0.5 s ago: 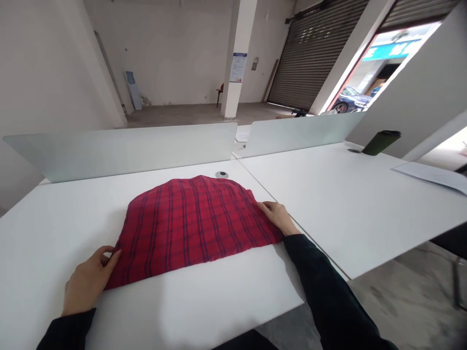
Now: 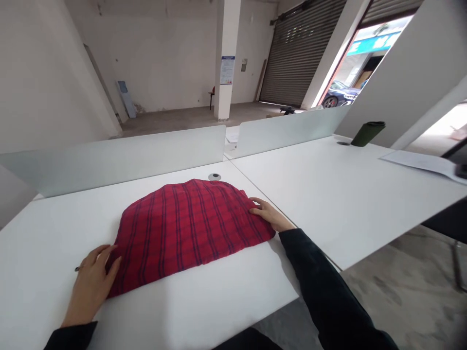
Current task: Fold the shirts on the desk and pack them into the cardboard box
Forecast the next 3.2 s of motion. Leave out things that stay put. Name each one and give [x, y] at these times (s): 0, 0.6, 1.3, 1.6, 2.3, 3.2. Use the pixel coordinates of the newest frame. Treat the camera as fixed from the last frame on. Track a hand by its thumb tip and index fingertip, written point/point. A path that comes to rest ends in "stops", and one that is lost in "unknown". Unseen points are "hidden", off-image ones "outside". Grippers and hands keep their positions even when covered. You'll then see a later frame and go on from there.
red plaid shirt: [188, 230] [189, 228] [185, 229] [170, 232] [149, 238] [163, 240]
right hand: [247, 209]/[245, 199] [249, 204]/[246, 198] [243, 203]/[235, 198] [184, 188]/[183, 175] [162, 253]/[155, 251] [160, 211]/[162, 199]

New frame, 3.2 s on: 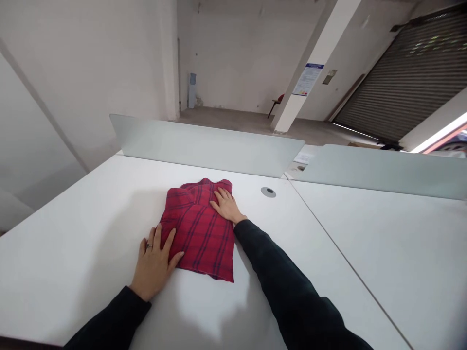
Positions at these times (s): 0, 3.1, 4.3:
red plaid shirt: [200, 228] outside outside

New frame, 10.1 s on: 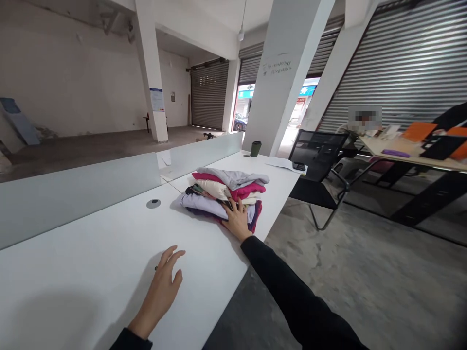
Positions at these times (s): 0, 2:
light grey button-up shirt: [235, 178] [221, 223]
pile of assorted clothes: [225, 199] [217, 189]
right hand: [223, 221]/[222, 205] [202, 237]/[209, 229]

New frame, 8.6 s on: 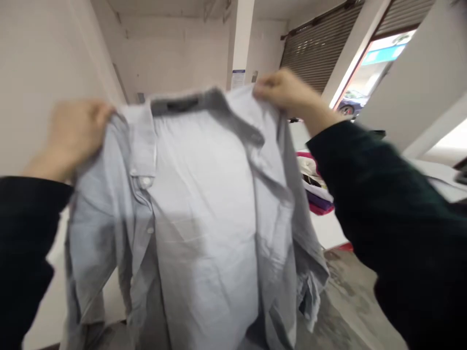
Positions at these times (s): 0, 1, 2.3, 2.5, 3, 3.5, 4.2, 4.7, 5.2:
light grey button-up shirt: [201, 228] [185, 258] hidden hidden hidden hidden hidden hidden hidden
left hand: [112, 117]/[108, 122] [118, 115]/[118, 127] unknown
right hand: [256, 91]/[254, 97] [220, 108]/[222, 113] unknown

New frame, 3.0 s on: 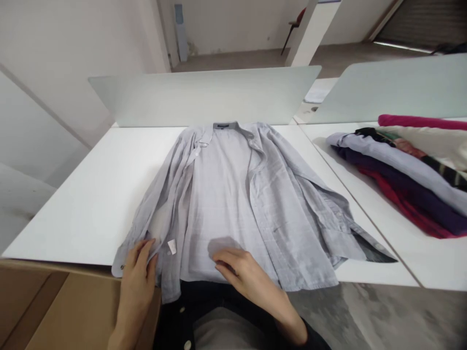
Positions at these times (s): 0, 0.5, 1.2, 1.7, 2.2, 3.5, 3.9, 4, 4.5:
light grey button-up shirt: [225, 204] [225, 203] [232, 201] [232, 200] [232, 206] [232, 208] [240, 198] [241, 201] [238, 205]
left hand: [153, 254]/[159, 240] [170, 248]/[165, 241] [209, 241]/[210, 234] [203, 247]/[207, 239] [200, 192]/[200, 188] [219, 121]/[220, 120] [221, 130]/[222, 121] [223, 135]/[223, 126] [174, 192]/[173, 187]
right hand: [214, 265]/[209, 267] [217, 261]/[212, 266] [226, 250]/[218, 246] [218, 256]/[220, 226] [244, 245]/[229, 233] unknown

